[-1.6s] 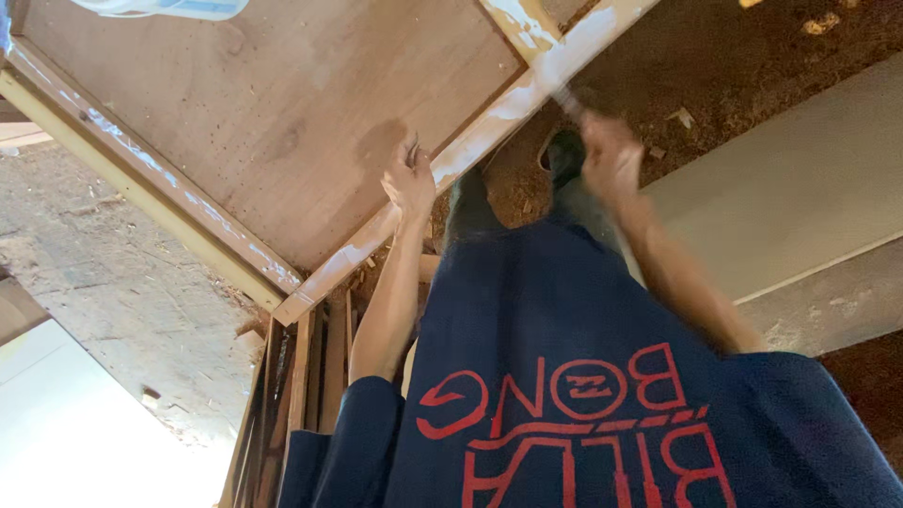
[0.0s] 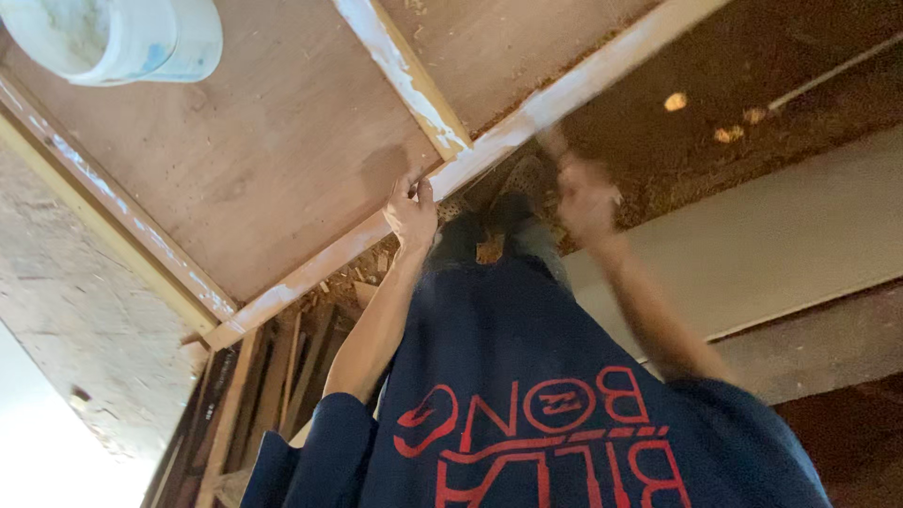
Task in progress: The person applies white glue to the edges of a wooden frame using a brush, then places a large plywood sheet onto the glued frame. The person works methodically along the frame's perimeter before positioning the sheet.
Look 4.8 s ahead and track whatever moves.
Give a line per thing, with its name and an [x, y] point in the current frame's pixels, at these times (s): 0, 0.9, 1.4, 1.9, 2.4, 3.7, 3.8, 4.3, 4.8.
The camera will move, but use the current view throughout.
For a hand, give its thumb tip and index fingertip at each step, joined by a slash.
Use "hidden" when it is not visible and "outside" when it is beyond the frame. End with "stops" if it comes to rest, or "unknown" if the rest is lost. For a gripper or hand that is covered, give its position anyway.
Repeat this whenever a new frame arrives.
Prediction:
wooden glue brush: [552, 140] [425, 70] [311, 7] [726, 23] outside outside outside [730, 19] outside
left hand: [424, 180]/[419, 169] [312, 232]/[304, 225] [365, 200]/[356, 192] [517, 118]/[509, 106] [544, 135]/[533, 125] [630, 77]/[619, 69] [683, 69]/[668, 59] [721, 54]/[699, 48] [763, 29]/[737, 26]
right hand: [578, 174]/[572, 169] outside [370, 28]/[368, 30] [746, 59]/[737, 58] [774, 18]/[781, 3] outside outside [783, 39]/[774, 26] outside

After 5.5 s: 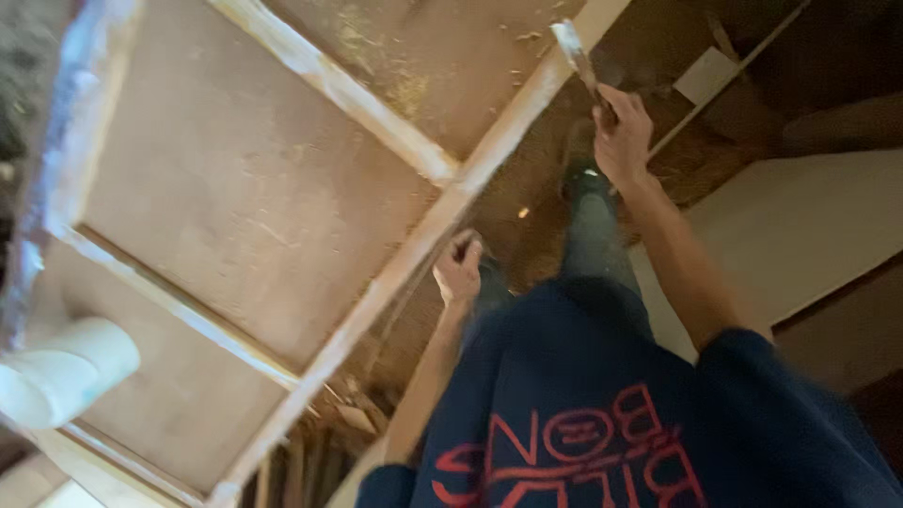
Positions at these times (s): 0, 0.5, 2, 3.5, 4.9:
wooden glue brush: [583, 65] [588, 75] outside [238, 347] [96, 440]
left hand: [475, 245]/[472, 234] [564, 144]/[554, 136] [597, 128]/[585, 123] [321, 433]/[327, 422] [172, 432]/[176, 428]
right hand: [610, 93]/[606, 90] [628, 104]/[622, 112] [690, 24]/[688, 28] [257, 343]/[246, 336] [107, 437]/[110, 430]

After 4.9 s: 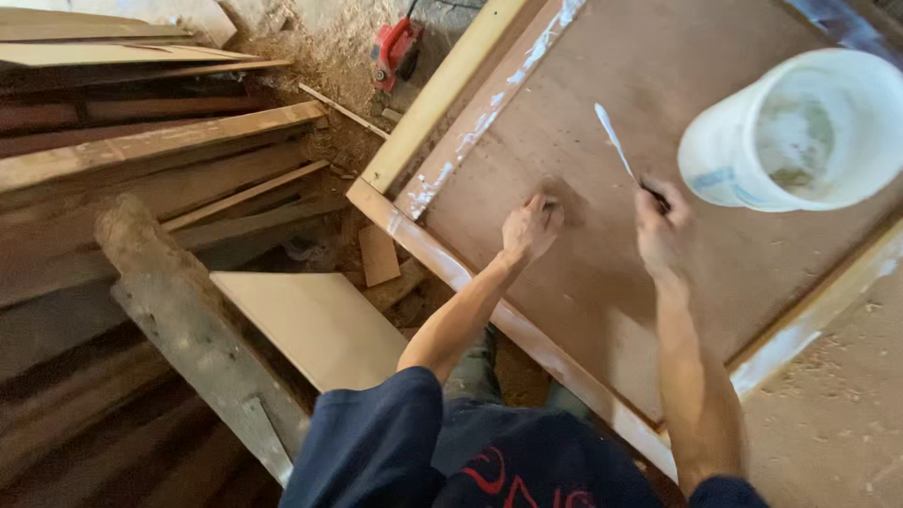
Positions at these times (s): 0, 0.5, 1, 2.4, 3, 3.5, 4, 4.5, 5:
wooden glue brush: [619, 148] [619, 6] outside outside [824, 169] [785, 155] [532, 156] [517, 114] [584, 175]
left hand: [556, 210]/[550, 204] [548, 178]/[533, 168] [544, 179]/[532, 172] [547, 178]/[533, 170] [559, 189]/[553, 179] [532, 262]/[530, 253] [468, 254]/[468, 247] [418, 259]/[420, 255] [450, 256]/[452, 250]
right hand: [643, 190]/[638, 182] [629, 41]/[631, 20] [640, 21]/[641, 1] [621, 26]/[608, 33] [801, 210]/[819, 196] [808, 181]/[797, 177] [556, 183]/[554, 180] [520, 154]/[528, 135] [579, 216]/[596, 205]

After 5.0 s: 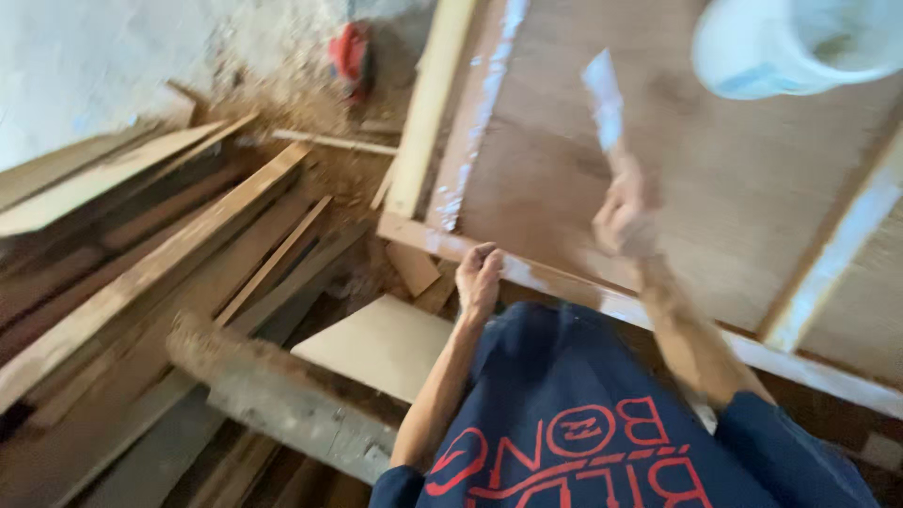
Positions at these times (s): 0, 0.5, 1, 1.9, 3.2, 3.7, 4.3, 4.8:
wooden glue brush: [612, 130] [553, 130] [509, 130] [494, 155] [818, 44] [659, 78] [368, 140] [216, 19]
white plastic glue bucket: [793, 42] [793, 42] [793, 42] [793, 42] [793, 42] [793, 42] [523, 118] [432, 64]
left hand: [497, 252]/[495, 245] [520, 241]/[517, 234] [480, 261]/[479, 255] [473, 266]/[472, 261] [537, 239]/[531, 232] [342, 178]/[346, 174] [285, 133]/[292, 130] [201, 160]/[208, 160]
right hand: [622, 173]/[638, 158] [863, 57]/[875, 33] [540, 161]/[527, 141] [549, 178]/[522, 159] outside/[881, 62] unknown

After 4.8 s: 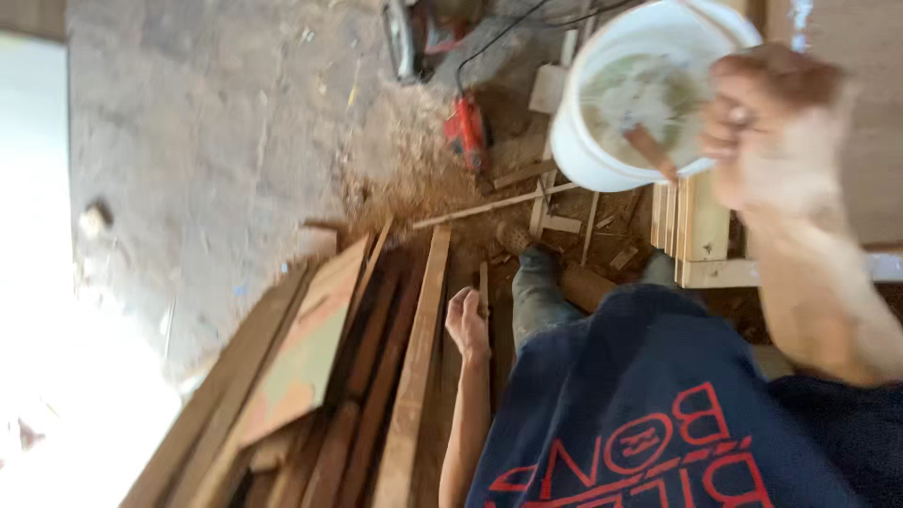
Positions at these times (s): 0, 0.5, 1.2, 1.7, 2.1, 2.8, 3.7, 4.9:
wooden glue brush: [650, 152] [540, 154] [533, 101] [557, 29] hidden hidden outside hidden
white plastic glue bucket: [649, 96] [551, 130] [567, 86] [582, 45] outside outside outside outside
left hand: [471, 288]/[472, 285] [401, 278]/[405, 277] [405, 264]/[407, 263] [418, 120]/[419, 142] outside outside outside outside
right hand: [726, 66]/[731, 84] [546, 91]/[545, 99] [550, 52]/[553, 51] outside outside outside outside outside

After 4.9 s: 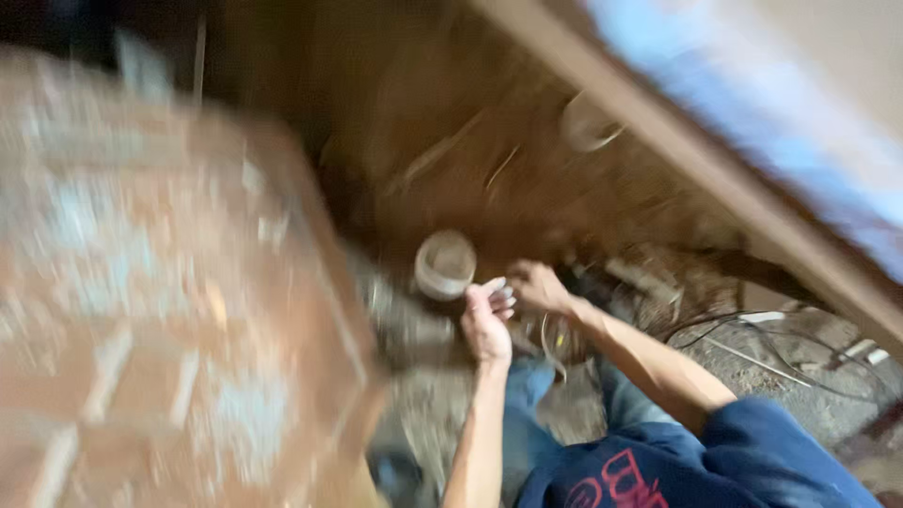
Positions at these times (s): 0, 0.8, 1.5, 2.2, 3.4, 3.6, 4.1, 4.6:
left hand: [475, 290]/[501, 284] outside outside outside outside outside outside outside
right hand: [507, 288]/[511, 273] outside outside outside outside outside outside outside

